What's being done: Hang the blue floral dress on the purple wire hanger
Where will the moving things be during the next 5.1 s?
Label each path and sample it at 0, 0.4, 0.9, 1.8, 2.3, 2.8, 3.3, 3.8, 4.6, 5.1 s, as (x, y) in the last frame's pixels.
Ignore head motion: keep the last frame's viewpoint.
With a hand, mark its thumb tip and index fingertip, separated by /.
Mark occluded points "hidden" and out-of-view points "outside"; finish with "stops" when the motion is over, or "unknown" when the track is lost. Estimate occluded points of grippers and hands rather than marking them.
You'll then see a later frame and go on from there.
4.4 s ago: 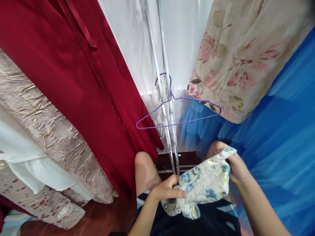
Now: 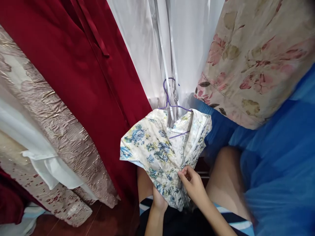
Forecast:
blue floral dress: (166, 153) (167, 152) (167, 152) (168, 151) (170, 153) (175, 152) (171, 151) (174, 153) (175, 149) (188, 189)
left hand: (154, 174)/(165, 165) (167, 180)/(172, 171) (177, 179)/(175, 172) (181, 184)/(183, 189) (182, 184)/(184, 187) (175, 122)/(175, 123) (155, 117)/(155, 120) (169, 125)/(168, 128) (130, 133)/(131, 138) (186, 156)/(188, 157)
right hand: (179, 172)/(182, 176) (185, 171)/(185, 172) (180, 179)/(184, 186) (180, 157)/(176, 164) (175, 123)/(171, 129) (175, 127)/(175, 135) (168, 137)/(168, 140) (168, 130)/(169, 134) (182, 167)/(185, 170) (182, 183)/(177, 170)

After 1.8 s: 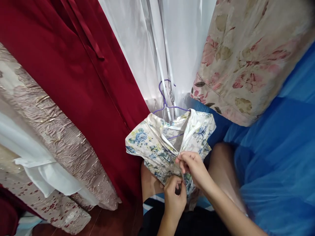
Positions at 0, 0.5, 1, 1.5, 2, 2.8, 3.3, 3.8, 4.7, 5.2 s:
blue floral dress: (167, 151) (169, 152) (174, 151) (170, 150) (173, 152) (173, 148) (188, 186) (203, 178) (180, 150) (184, 155)
left hand: (181, 182)/(183, 187) (182, 182)/(184, 185) (173, 121)/(173, 123) (153, 117)/(153, 121) (167, 124)/(166, 128) (128, 134)/(130, 140) (185, 154)/(187, 156) (196, 184)/(195, 178) (130, 134)/(136, 130) (145, 114)/(147, 115)
right hand: (179, 156)/(175, 163) (173, 123)/(169, 128) (173, 127)/(174, 135) (167, 137)/(166, 140) (166, 129)/(167, 134) (181, 166)/(184, 168) (182, 181)/(177, 168) (211, 149)/(212, 154) (191, 119)/(190, 121) unknown

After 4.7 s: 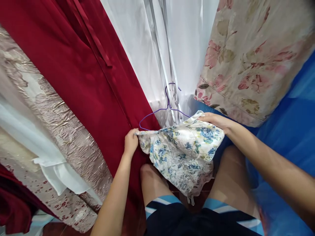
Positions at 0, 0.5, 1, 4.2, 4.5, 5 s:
blue floral dress: (185, 152) (189, 156) (185, 153) (186, 156) (180, 147) (179, 150)
purple wire hanger: (170, 113) (170, 113) (171, 112) (182, 111) stops
left hand: (135, 135)/(141, 132) (150, 116)/(152, 118) (142, 125)/(142, 123) unknown

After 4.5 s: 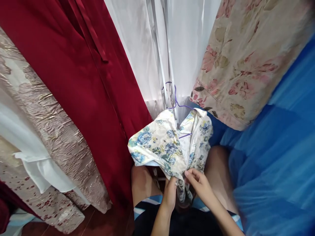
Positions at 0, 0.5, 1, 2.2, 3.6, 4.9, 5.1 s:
blue floral dress: (172, 147) (171, 151) (174, 151) (178, 148) (180, 150) (189, 146) (194, 146)
left hand: (177, 174)/(176, 165) (174, 174)/(177, 167) (158, 179)/(153, 173) (181, 179)/(182, 185) (175, 148)/(177, 141) (181, 151)/(183, 154) (192, 154)/(194, 156)
right hand: (186, 172)/(187, 179) (183, 173)/(185, 179) (182, 177)/(184, 185) (183, 176)/(184, 185) (178, 124)/(179, 129) (187, 162)/(186, 149) (182, 164)/(182, 141)

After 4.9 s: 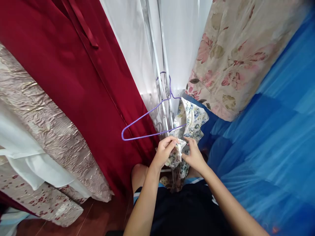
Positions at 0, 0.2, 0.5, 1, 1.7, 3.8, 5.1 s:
blue floral dress: (185, 136) (189, 136) (190, 141) (190, 169) (171, 144) (181, 141) hidden
left hand: (177, 140)/(178, 144) (187, 142)/(189, 145) (188, 139)/(191, 141) (181, 152)/(184, 158) (133, 122)/(135, 122) (144, 116)/(143, 110) unknown
right hand: (182, 152)/(182, 140) (178, 153)/(178, 131) (174, 153)/(170, 144) (189, 166)/(187, 166) (193, 124)/(186, 118) (220, 108)/(206, 112) (187, 147)/(181, 130)

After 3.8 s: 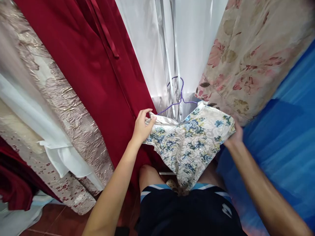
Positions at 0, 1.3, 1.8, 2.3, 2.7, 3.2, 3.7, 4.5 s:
blue floral dress: (190, 143) hidden (163, 157) (175, 145) (172, 141) (174, 138) (175, 140) (178, 145)
purple wire hanger: (181, 107) hidden (169, 109) (178, 110) (175, 108) stops
right hand: (231, 112)/(216, 116) (197, 149)/(191, 132) (214, 131)/(212, 133) (221, 122)/(223, 121) (182, 156)/(184, 159) (187, 161)/(188, 164) (185, 119)/(184, 121) (182, 117)/(184, 121)

